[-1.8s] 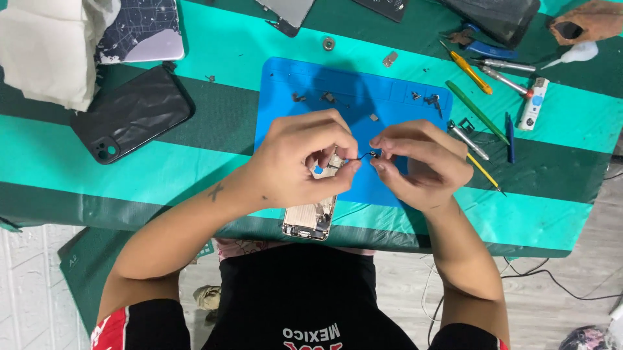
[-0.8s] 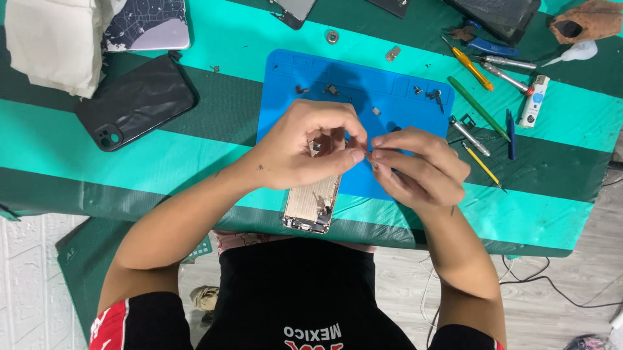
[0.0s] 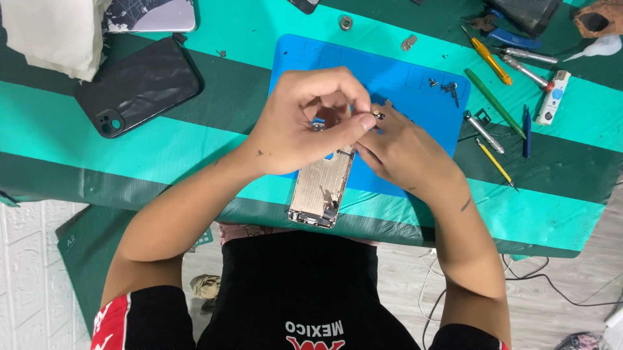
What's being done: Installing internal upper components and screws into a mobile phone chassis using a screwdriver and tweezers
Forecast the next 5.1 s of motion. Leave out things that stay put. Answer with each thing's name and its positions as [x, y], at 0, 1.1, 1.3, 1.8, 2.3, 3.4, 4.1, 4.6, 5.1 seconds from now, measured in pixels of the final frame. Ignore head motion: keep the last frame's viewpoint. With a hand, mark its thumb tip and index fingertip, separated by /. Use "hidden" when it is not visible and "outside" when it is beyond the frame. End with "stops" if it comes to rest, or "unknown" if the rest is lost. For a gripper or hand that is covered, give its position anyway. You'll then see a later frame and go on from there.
small black flex cable component: [377, 115] [378, 155] [381, 165] [384, 188] [384, 204] [386, 179] [391, 150] [408, 167] [407, 190]
left hand: [374, 117]/[364, 120] [377, 159]/[365, 155] [378, 169]/[360, 165] [378, 190]/[366, 191] [375, 209]/[362, 201] [379, 189]/[373, 186] [384, 155]/[382, 146] [393, 173]/[400, 166] [382, 202]/[402, 197]
right hand: [357, 147]/[356, 133] [377, 182]/[384, 172] [389, 191]/[389, 180] [403, 203]/[391, 197] [396, 213]/[393, 209] [384, 187]/[398, 180] [391, 160]/[406, 151] [415, 180]/[422, 175] [414, 210]/[416, 206]

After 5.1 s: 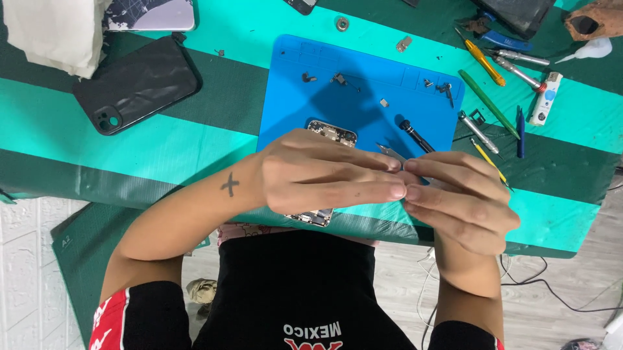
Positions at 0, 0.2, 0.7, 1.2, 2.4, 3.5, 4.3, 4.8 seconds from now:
small black flex cable component: [401, 184] [400, 193] [396, 199] [395, 196] [398, 182] [388, 145] [375, 149] [377, 141]
left hand: [376, 196]/[394, 188] [378, 205]/[396, 199] [377, 207]/[391, 191] [380, 200]/[388, 192] [380, 183]/[389, 178] [377, 144]/[390, 141] [368, 148]/[375, 149] [340, 135]/[341, 137]
right hand: [408, 205]/[410, 201] [406, 209]/[410, 207] [397, 207]/[399, 206] [401, 205]/[397, 206] [392, 192]/[404, 185] [387, 160]/[395, 154] [380, 150]/[386, 145] [378, 145]/[380, 144]

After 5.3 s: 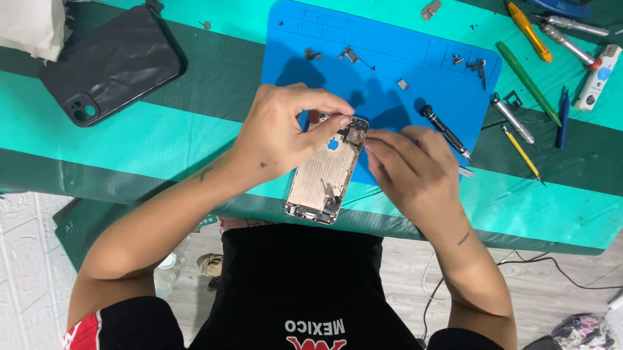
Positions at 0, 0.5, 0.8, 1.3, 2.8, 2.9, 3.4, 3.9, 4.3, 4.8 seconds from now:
gold phone chassis: [326, 167] [323, 167] [322, 167] [322, 168] [328, 169] [328, 169] [350, 193] [354, 220] [357, 227] [348, 224]
small black flex cable component: [362, 135] [352, 124] [352, 124] [352, 124] [393, 162] [395, 165] [362, 188] [363, 201] [371, 207] [355, 212]
left hand: [348, 118]/[353, 116] [340, 117]/[345, 119] [339, 116]/[344, 116] [339, 115]/[350, 113] [334, 128]/[338, 114] [329, 129]/[331, 116] [326, 184]/[346, 147] [332, 204]/[368, 155] [340, 210]/[373, 181] [336, 202]/[365, 186]
right hand: [366, 147]/[367, 140] [360, 128]/[363, 129] [364, 126]/[362, 133] [360, 124]/[365, 141] [385, 172]/[394, 183] [385, 173]/[395, 187] [361, 203]/[360, 205] [365, 208]/[367, 216] [369, 226]/[376, 227] [359, 230]/[360, 230]

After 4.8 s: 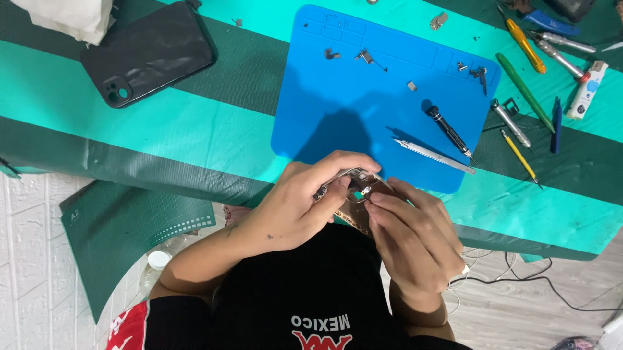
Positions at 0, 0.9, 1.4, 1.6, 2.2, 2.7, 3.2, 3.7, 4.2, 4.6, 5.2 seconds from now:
gold phone chassis: [358, 202] [360, 203] [360, 203] [360, 203] [361, 207] [357, 204] [353, 203] [350, 203] [349, 231] [347, 235] [346, 243]
small black flex cable component: [366, 192] [355, 189] [354, 191] [354, 193] [356, 198] [352, 193] [351, 196] [351, 199] [351, 202] [353, 202] [358, 207]
left hand: [349, 181]/[376, 168] [347, 199]/[381, 168] [354, 198]/[381, 169] [354, 199]/[379, 168] [354, 203]/[381, 174] [348, 197]/[379, 168] [347, 196]/[374, 167] [345, 193]/[372, 166] [346, 202]/[378, 176] [351, 201]/[382, 176] [352, 203]/[386, 189]
right hand: [369, 208]/[370, 208] [361, 205]/[360, 205] [358, 206]/[357, 205] [359, 211]/[357, 208] [362, 209]/[366, 208] [353, 203]/[356, 201] [352, 204]/[353, 203] [344, 203]/[350, 200] [358, 200]/[358, 188] [365, 200]/[362, 193] [369, 208]/[373, 201]

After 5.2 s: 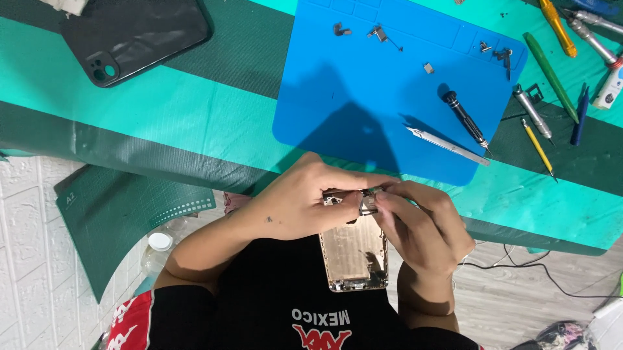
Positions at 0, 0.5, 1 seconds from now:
left hand: [361, 197]/[398, 183] [366, 200]/[387, 189] [369, 194]/[392, 188]

